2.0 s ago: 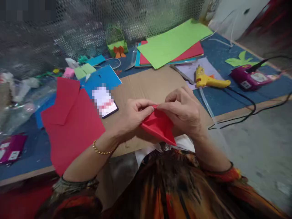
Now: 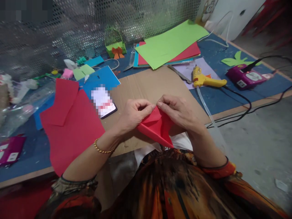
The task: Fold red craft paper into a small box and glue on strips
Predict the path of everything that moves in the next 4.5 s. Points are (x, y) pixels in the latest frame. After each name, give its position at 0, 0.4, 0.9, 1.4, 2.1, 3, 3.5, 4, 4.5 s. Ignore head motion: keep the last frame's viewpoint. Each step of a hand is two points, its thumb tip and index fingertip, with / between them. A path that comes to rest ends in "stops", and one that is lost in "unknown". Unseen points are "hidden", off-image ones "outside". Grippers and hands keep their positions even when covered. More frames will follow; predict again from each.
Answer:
folded red paper box: (156, 125) (159, 129) (159, 128) (153, 108) (153, 113) (153, 116) (156, 116) (157, 117) (156, 116)
left hand: (158, 106)/(153, 117) (159, 107)/(154, 118) (160, 107)/(150, 118) (146, 96)/(144, 105) (149, 98)/(145, 108) (149, 99)/(146, 109) (151, 99)/(146, 110) (154, 103)/(149, 111) (154, 107)/(156, 105)
right hand: (159, 103)/(163, 111) (159, 106)/(160, 112) (159, 104)/(164, 112) (166, 95)/(170, 110) (165, 101)/(167, 111) (163, 100)/(168, 112) (165, 100)/(167, 110) (165, 104)/(167, 112) (161, 103)/(163, 112)

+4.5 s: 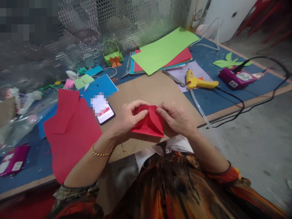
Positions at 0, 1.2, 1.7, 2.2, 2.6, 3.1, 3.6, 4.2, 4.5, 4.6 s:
left hand: (148, 113)/(150, 111) (146, 119)/(151, 116) (148, 121)/(154, 115) (147, 121)/(155, 114) (147, 124)/(155, 119) (147, 124)/(158, 113) (148, 121)/(156, 113) (151, 118)/(155, 113) (150, 116)/(154, 113) (147, 117)/(153, 115)
right hand: (154, 109)/(157, 117) (156, 108)/(153, 110) (154, 107)/(156, 107) (157, 108)/(160, 111) (158, 109)/(158, 109) (157, 111)/(153, 111) (154, 112)/(151, 110) (154, 110)/(154, 114) (152, 113)/(155, 117) (148, 118)/(154, 119)

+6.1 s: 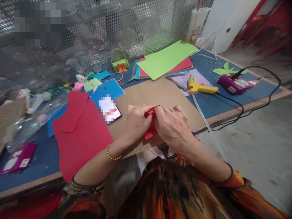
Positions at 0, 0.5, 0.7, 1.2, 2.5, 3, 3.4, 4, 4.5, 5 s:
folded red paper box: (151, 123) (159, 119) (164, 115) (179, 133) (195, 155) (198, 157) (198, 156) (196, 155) (197, 154) (200, 156)
left hand: (153, 113)/(158, 117) (154, 111)/(156, 101) (155, 117)/(149, 110) (199, 138)/(183, 131) (215, 181)/(206, 166) (221, 184)/(217, 178) (219, 183)/(211, 178) (216, 156)/(202, 154) (229, 163)/(209, 163) (234, 164)/(214, 159)
right hand: (162, 114)/(157, 118) (172, 107)/(171, 113) (179, 108)/(176, 115) (186, 130)/(180, 131) (192, 143)/(192, 142) (188, 140)/(189, 141) (187, 138)/(190, 140) (206, 153)/(196, 150) (212, 161)/(201, 158) (215, 160)/(207, 157)

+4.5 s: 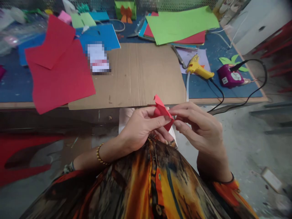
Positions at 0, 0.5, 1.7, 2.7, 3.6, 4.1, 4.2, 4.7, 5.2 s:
folded red paper box: (164, 113) (165, 114) (164, 110) (160, 111) (157, 118) (157, 118) (156, 119) (154, 121) (154, 124)
left hand: (183, 119)/(171, 121) (186, 118)/(175, 119) (155, 125)/(173, 101) (161, 99)/(163, 100) (164, 101)/(161, 109) (161, 98)/(161, 110) (159, 98)/(162, 109) (156, 100)/(166, 107) (163, 102)/(161, 113)
right hand: (174, 122)/(165, 116) (176, 122)/(170, 115) (178, 97)/(169, 88) (172, 97)/(172, 103) (169, 103)/(166, 104) (169, 106)/(164, 104) (169, 107)/(163, 105) (166, 110)/(160, 108) (167, 110)/(158, 108)

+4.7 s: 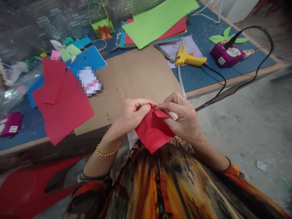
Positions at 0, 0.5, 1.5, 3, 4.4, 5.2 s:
folded red paper box: (154, 128) (155, 131) (155, 130) (161, 125) (160, 128) (165, 125)
left hand: (150, 107)/(163, 111) (157, 107)/(159, 118) (152, 112)/(162, 108) (155, 111)/(166, 95) (161, 112)/(169, 113) (160, 116)/(173, 106)
right hand: (164, 113)/(156, 114) (165, 113)/(154, 114) (174, 108)/(168, 109) (171, 115)/(168, 113) (166, 121)/(166, 119) (167, 120)/(166, 121)

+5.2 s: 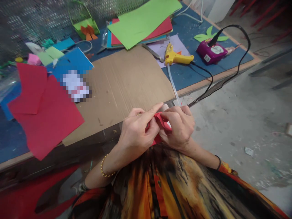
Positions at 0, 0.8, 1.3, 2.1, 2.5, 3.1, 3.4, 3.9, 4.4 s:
folded red paper box: (160, 125) (153, 133) (154, 130) (151, 117) (154, 101) (149, 84) (145, 83) (143, 82) (144, 84)
yellow hot glue gun: (175, 57) (175, 57) (175, 57) (175, 57) (175, 57) (171, 58) (171, 59) (208, 26) (193, 56)
left hand: (154, 117)/(166, 106) (150, 115)/(162, 101) (150, 116)/(159, 98) (158, 104)/(157, 107) (164, 92)/(161, 90) (150, 76)/(151, 77) (146, 73)/(147, 75) (143, 73)/(146, 73) (143, 74)/(148, 75)
right hand: (161, 120)/(160, 121) (161, 117)/(157, 120) (164, 110)/(159, 111) (163, 101)/(166, 109) (168, 86)/(170, 94) (178, 61)/(176, 58) (175, 64)/(175, 63) (192, 48)/(196, 41) (183, 73)/(186, 68)

